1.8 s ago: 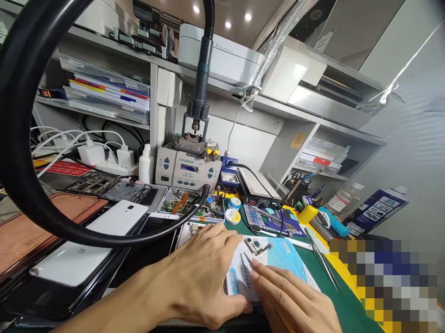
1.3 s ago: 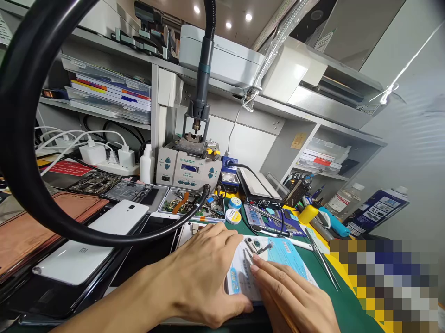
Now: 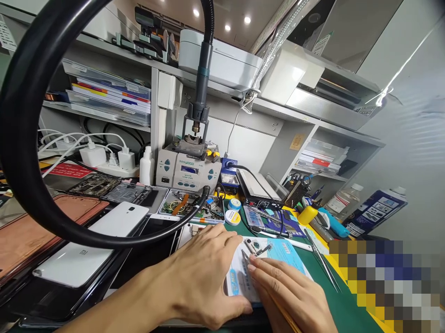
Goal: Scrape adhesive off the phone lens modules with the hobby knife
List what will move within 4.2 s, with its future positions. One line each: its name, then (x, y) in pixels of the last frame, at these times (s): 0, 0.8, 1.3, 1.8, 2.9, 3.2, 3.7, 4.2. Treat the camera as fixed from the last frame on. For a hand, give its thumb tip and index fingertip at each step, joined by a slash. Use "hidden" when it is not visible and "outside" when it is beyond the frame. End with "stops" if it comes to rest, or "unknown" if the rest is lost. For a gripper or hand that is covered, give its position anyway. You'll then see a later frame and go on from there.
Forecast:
gold-handled hobby knife: (273, 298) (289, 295) (297, 271) (292, 268) (293, 269) (290, 271) (296, 269) (304, 256)
right hand: (265, 287)/(251, 271) (274, 280)/(259, 267) (271, 265)/(265, 261) (268, 263)/(262, 259) (270, 264)/(264, 262) (266, 264)/(260, 266) (272, 263)/(266, 265) (282, 250)/(277, 256)

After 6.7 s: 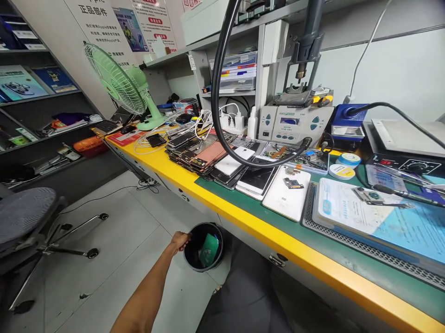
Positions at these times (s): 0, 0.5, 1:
round black waste bin: (204, 247) (247, 243) hidden

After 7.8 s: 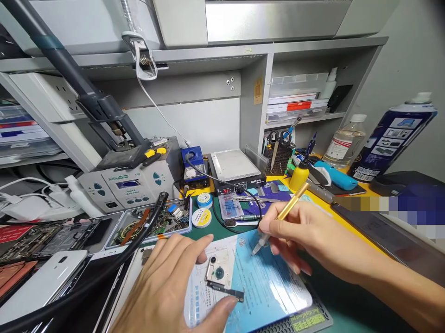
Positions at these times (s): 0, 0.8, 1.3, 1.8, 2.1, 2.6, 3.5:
gold-handled hobby knife: (281, 217) (278, 221) (274, 222) (273, 222) (271, 227) (271, 230) (271, 232)
silver phone lens module with black strip: (219, 274) (215, 270) (214, 268) (212, 268) (195, 252) (198, 258) (224, 278)
left hand: (223, 287)/(214, 241) (215, 270)/(216, 239) (210, 279)/(213, 241) (201, 269)/(208, 237) (188, 258)/(191, 226) (193, 258)/(196, 227) (212, 284)/(225, 247)
right hand: (261, 232)/(274, 240) (259, 233)/(271, 242) (256, 237)/(269, 241) (257, 233)/(268, 241) (253, 244)/(269, 248) (253, 250)/(265, 250) (256, 252)/(267, 255)

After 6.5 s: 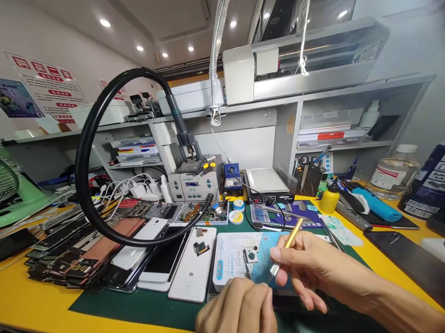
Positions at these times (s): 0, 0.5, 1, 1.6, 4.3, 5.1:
gold-handled hobby knife: (286, 250) (287, 259) (289, 211) (277, 239) (282, 211) (257, 213)
right hand: (267, 251)/(280, 283) (274, 274)/(281, 289) (272, 214)/(273, 224) (262, 240)/(255, 236) (267, 216)/(271, 226) (251, 206)/(256, 221)

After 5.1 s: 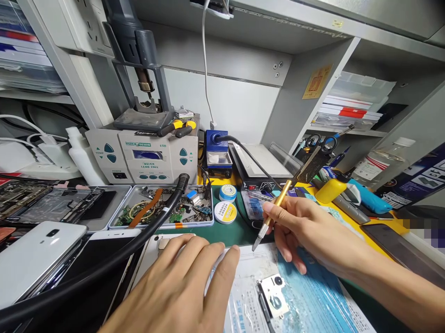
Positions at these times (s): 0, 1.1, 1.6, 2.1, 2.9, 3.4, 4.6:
gold-handled hobby knife: (272, 216) (270, 217) (269, 219) (269, 217) (270, 218) (271, 227) (266, 231)
right hand: (259, 202)/(271, 228) (255, 204)/(271, 232) (255, 208)/(273, 234) (256, 206)/(272, 235) (253, 209)/(280, 241) (255, 219)/(273, 246) (250, 227)/(290, 271)

